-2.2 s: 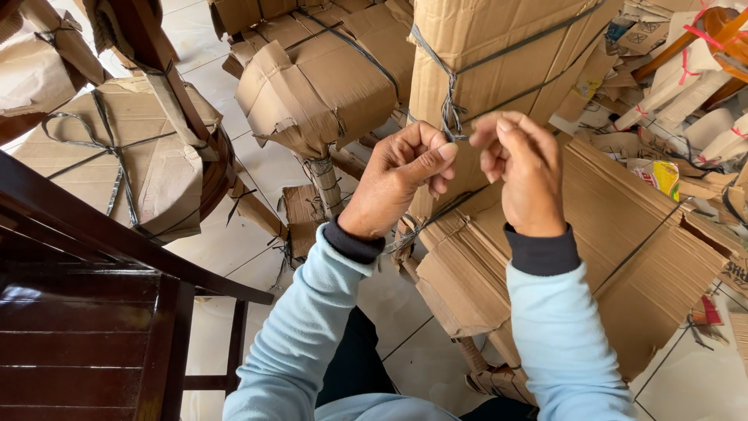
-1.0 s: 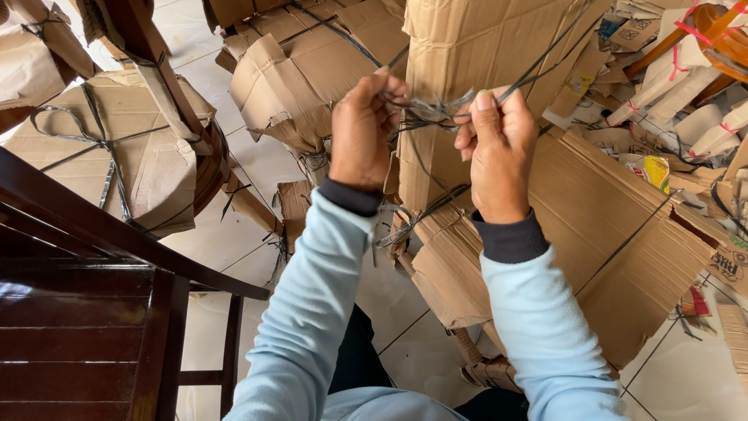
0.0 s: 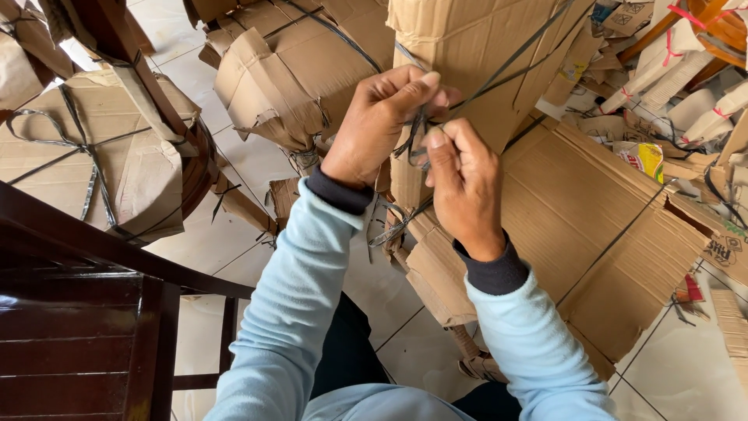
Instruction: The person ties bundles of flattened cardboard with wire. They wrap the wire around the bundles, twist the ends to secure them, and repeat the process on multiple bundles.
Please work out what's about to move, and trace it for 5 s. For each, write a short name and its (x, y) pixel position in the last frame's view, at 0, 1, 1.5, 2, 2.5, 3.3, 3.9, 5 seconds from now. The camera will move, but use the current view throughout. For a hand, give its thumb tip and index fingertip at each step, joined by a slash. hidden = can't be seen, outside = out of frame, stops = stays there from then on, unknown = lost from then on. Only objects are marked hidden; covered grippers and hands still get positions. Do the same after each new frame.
dark plastic tying cord (knotted loop): (430, 119) (432, 97) (433, 95) (436, 110) (430, 112) (435, 67) (421, 109) (412, 82)
left hand: (440, 73)/(444, 97) (442, 129)/(442, 144) (457, 101)/(460, 123) (434, 94)/(420, 146) (428, 82)/(421, 94) (425, 85)/(420, 109) (398, 84)/(393, 97) (392, 111)/(391, 119)
right hand: (438, 132)/(425, 147) (450, 73)/(442, 75) (465, 92)/(459, 108) (463, 139)/(455, 142) (452, 141)/(454, 129) (484, 15)/(449, 45) (454, 120)/(445, 135) (470, 39)/(441, 41)

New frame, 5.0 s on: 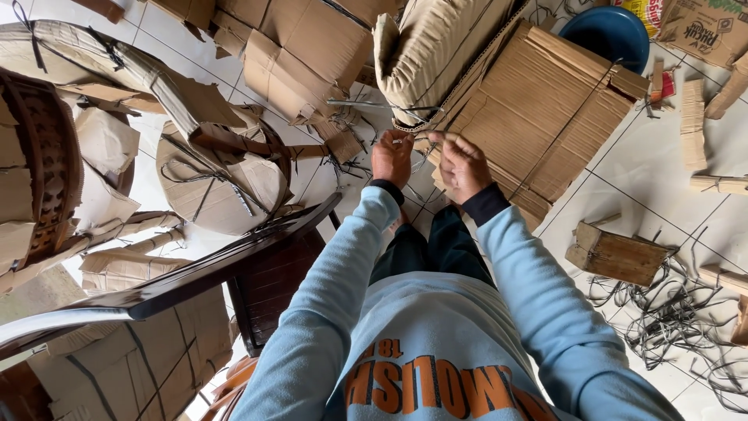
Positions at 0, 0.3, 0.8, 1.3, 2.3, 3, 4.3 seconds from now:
left hand: (409, 137)/(409, 136) (411, 144)/(412, 143) (421, 148)/(413, 146) (419, 139)/(415, 146) (419, 139)/(417, 148) (411, 136)/(414, 142) (412, 139)/(416, 141)
right hand: (447, 139)/(432, 135) (426, 160)/(417, 143) (435, 163)/(418, 136) (429, 158)/(425, 147) (431, 165)/(427, 158) (440, 136)/(438, 131) (424, 143)/(423, 137)

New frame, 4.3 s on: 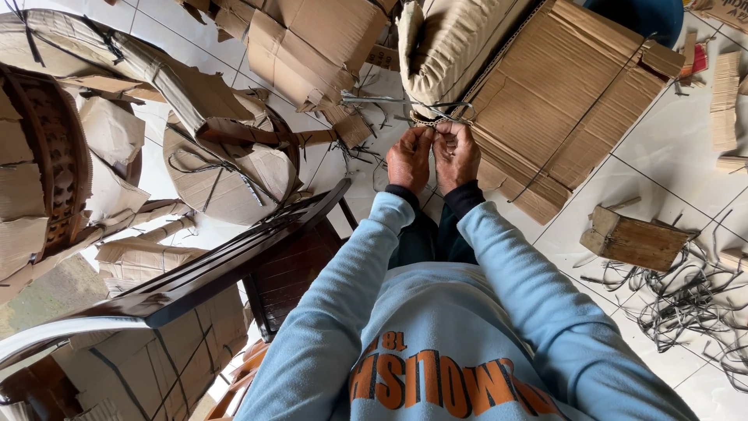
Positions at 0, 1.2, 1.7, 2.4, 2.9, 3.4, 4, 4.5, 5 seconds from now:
left hand: (429, 131)/(433, 132) (431, 134)/(432, 133) (421, 143)/(424, 147) (349, 231)/(338, 219) (397, 219)/(393, 211) (410, 264)/(407, 256) (504, 291)/(496, 277) (512, 273)/(498, 257) (550, 298)/(525, 267)
right hand: (442, 136)/(440, 128) (444, 126)/(443, 126) (448, 119)/(452, 123) (497, 244)/(497, 243) (485, 257)/(481, 255) (530, 285)/(530, 280) (569, 341)/(563, 337) (603, 336)/(595, 333) (641, 309)/(631, 308)

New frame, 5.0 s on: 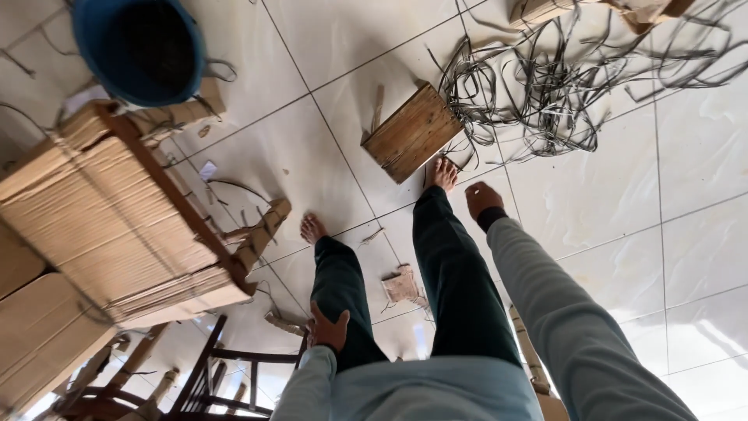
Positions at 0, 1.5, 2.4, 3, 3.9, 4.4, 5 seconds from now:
long dark plastic tying cord: hidden (467, 121) (300, 342) outside outside outside outside
left hand: (346, 311)/(312, 302) (342, 297)/(330, 300) (273, 329)/(282, 339) outside outside outside outside
right hand: (471, 189)/(470, 191) (474, 140)/(473, 134) (273, 322)/(291, 318) outside outside outside outside

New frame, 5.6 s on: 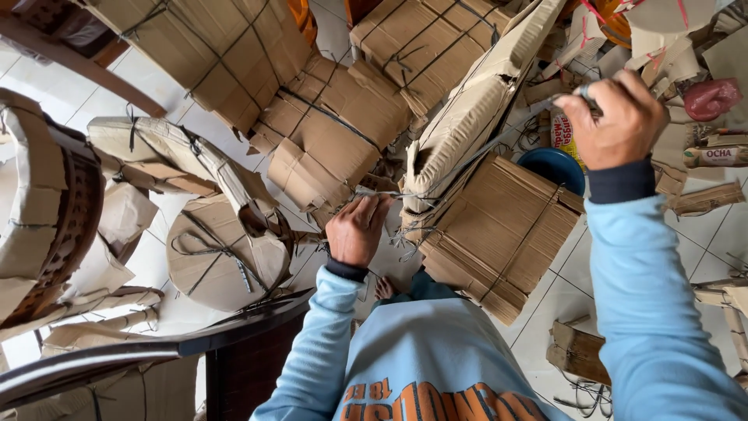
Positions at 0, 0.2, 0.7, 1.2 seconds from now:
long dark plastic tying cord: (470, 157) (477, 143) (477, 81) (476, 57)
right hand: (567, 82)/(585, 100) (562, 49)/(577, 64) outside outside

